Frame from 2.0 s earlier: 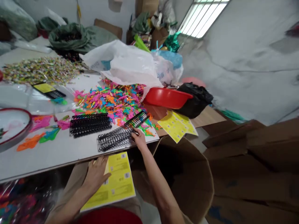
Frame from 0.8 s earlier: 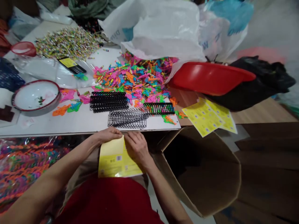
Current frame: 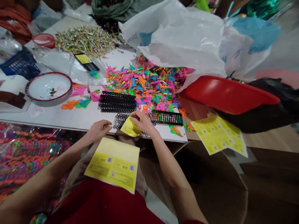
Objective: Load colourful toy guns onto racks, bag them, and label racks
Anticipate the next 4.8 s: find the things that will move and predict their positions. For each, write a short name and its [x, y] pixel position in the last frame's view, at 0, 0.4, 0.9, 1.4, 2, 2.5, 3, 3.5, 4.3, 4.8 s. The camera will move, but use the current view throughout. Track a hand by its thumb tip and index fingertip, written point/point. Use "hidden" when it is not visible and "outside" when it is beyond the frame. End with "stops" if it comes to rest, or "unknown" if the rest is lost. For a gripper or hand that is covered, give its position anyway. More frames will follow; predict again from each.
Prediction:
yellow label sticker: [131, 127] [127, 124] [126, 124] [127, 124] [130, 121] [126, 122] [143, 129] [125, 122] [123, 123] [124, 120]
left hand: [112, 127]/[112, 126] [115, 123]/[115, 120] [117, 122]/[118, 121] [120, 125]/[117, 122] [121, 121]/[115, 123] [121, 122]/[113, 123] [119, 120]/[114, 122] [116, 118]/[116, 119] [119, 123]/[116, 120] [119, 121]/[113, 119]
right hand: [132, 117]/[130, 117] [124, 115]/[120, 116] [122, 115]/[120, 116] [123, 116]/[120, 116] [118, 128]/[117, 120] [134, 117]/[132, 110] [157, 119]/[153, 121] [128, 116]/[129, 118] [127, 117]/[127, 117] [143, 111]/[145, 108]

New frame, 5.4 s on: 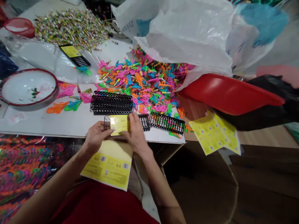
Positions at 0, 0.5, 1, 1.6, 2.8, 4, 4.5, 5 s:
yellow label sheet: [108, 164] [108, 164] [108, 164] [112, 164] [115, 162] [129, 182] [131, 176] [153, 209]
black plastic rack: [127, 123] [132, 132] [95, 71] [71, 53] stops
yellow label sticker: [120, 124] [125, 134] [86, 73] [70, 56] stops
yellow label sticker: hidden hidden hidden hidden hidden [122, 154] [128, 154] [143, 176]
left hand: [116, 130]/[109, 125] [122, 140]/[116, 133] [70, 76]/[69, 76] [114, 148]/[117, 141] [97, 157]/[96, 141] [133, 143]/[123, 144] [138, 145]/[132, 146] [147, 165]/[139, 165]
right hand: [121, 130]/[129, 113] [110, 144]/[116, 120] [151, 136]/[158, 122] [128, 151]/[131, 141] [137, 164]/[139, 154] [133, 151]/[132, 148] [139, 153]/[136, 157] [143, 169]/[144, 158]

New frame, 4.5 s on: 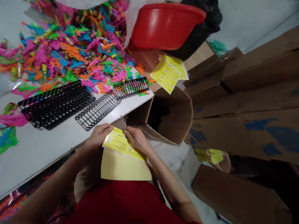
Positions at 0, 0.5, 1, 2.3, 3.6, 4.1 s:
yellow label sheet: [125, 156] [152, 163] [155, 158] [137, 165] stops
black plastic rack: [98, 111] [98, 111] [98, 111] [101, 119] [102, 119] [99, 118]
yellow label sticker: [115, 139] [135, 145] [159, 136] [90, 124] [92, 122] [92, 121]
left hand: [117, 127]/[114, 130] [134, 136]/[129, 140] [132, 135]/[128, 140] [78, 142]/[77, 136] [85, 138]/[86, 131] [101, 130]/[90, 115]
right hand: [123, 131]/[124, 135] [133, 140]/[129, 132] [174, 129]/[173, 130] [81, 116]/[79, 118] [87, 141]/[82, 124] [102, 128]/[100, 113]

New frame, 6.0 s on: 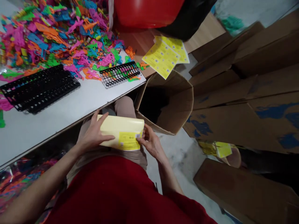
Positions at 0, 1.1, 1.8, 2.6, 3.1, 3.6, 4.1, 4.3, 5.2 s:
yellow label sheet: [121, 133] [126, 125] [125, 129] [125, 128] [67, 120] [47, 122] stops
black plastic rack: [40, 87] [40, 87] [40, 87] [40, 87] [40, 87] [41, 86] outside [105, 84] [102, 100]
yellow label sticker: [130, 141] [132, 125] [132, 128] [149, 107] [123, 82] [38, 82] [113, 82] [141, 92] [96, 100]
left hand: [112, 134]/[106, 114] [133, 134]/[130, 114] [124, 124]/[123, 123] [121, 118]/[122, 121] [56, 111]/[61, 113] [38, 98]/[11, 78] [6, 79]/outside [86, 97]/[76, 71] [80, 108]/[82, 106]
right hand: [138, 137]/[142, 123] [133, 126]/[134, 117] [134, 126]/[133, 122] [163, 96]/[162, 99] [119, 75]/[122, 72] [26, 69]/[26, 69] [105, 72]/[106, 69] [130, 77]/[130, 73] [91, 91]/[87, 92]

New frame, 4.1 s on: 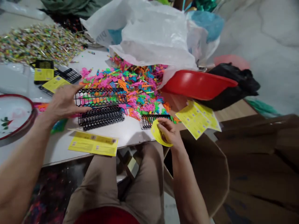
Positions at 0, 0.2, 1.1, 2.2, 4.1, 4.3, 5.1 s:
yellow label sheet: [93, 144] [93, 144] [93, 144] [93, 144] [93, 144] [93, 144] [93, 155]
black plastic rack: [100, 97] [152, 131] [138, 139] [138, 138] hidden [34, 73] [34, 73]
black plastic rack: [156, 121] [156, 121] [156, 121] [156, 121] [156, 121] [159, 121] [140, 139]
yellow label sticker: [160, 133] [187, 157] [133, 136] [132, 136] hidden [29, 77] [29, 77]
left hand: [97, 108]/[89, 87] [132, 135]/[134, 114] [119, 139]/[121, 137] [122, 141]/[125, 137] unknown
right hand: [157, 124]/[156, 120] [180, 139]/[178, 133] [132, 128]/[129, 126] [131, 129]/[127, 126] [144, 141]/[141, 134] [156, 131]/[155, 122] [139, 145]/[130, 136]

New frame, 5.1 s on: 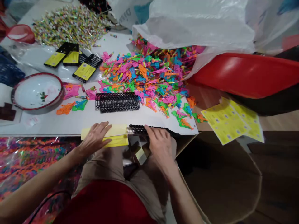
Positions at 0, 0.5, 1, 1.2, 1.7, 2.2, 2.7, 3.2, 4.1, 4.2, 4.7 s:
yellow label sheet: [107, 136] [100, 135] [140, 152] [155, 179] [158, 180] [158, 182] [157, 188] stops
black plastic rack: [153, 131] [147, 120] [145, 120] [145, 120] [145, 120] [145, 120] [145, 120] [146, 131] [143, 130] stops
yellow label sticker: hidden hidden [145, 135] [147, 162] [155, 161] [154, 163] [261, 200] [145, 127] [137, 127] stops
left hand: [110, 138]/[112, 129] [97, 133]/[96, 135] [113, 130]/[124, 122] [144, 144]/[145, 137] [159, 151]/[153, 151] [159, 151]/[151, 154] [148, 155]/[145, 158] [132, 139]/[136, 131] [126, 131]/[128, 127] [127, 131]/[129, 127] [128, 132]/[132, 127]
right hand: [152, 135]/[143, 125] [136, 123]/[135, 113] [157, 146]/[152, 146] [165, 164]/[162, 168] [156, 153]/[153, 146] [156, 157]/[153, 152] [260, 185]/[246, 176] [147, 120]/[141, 117] [137, 120]/[132, 118] stops

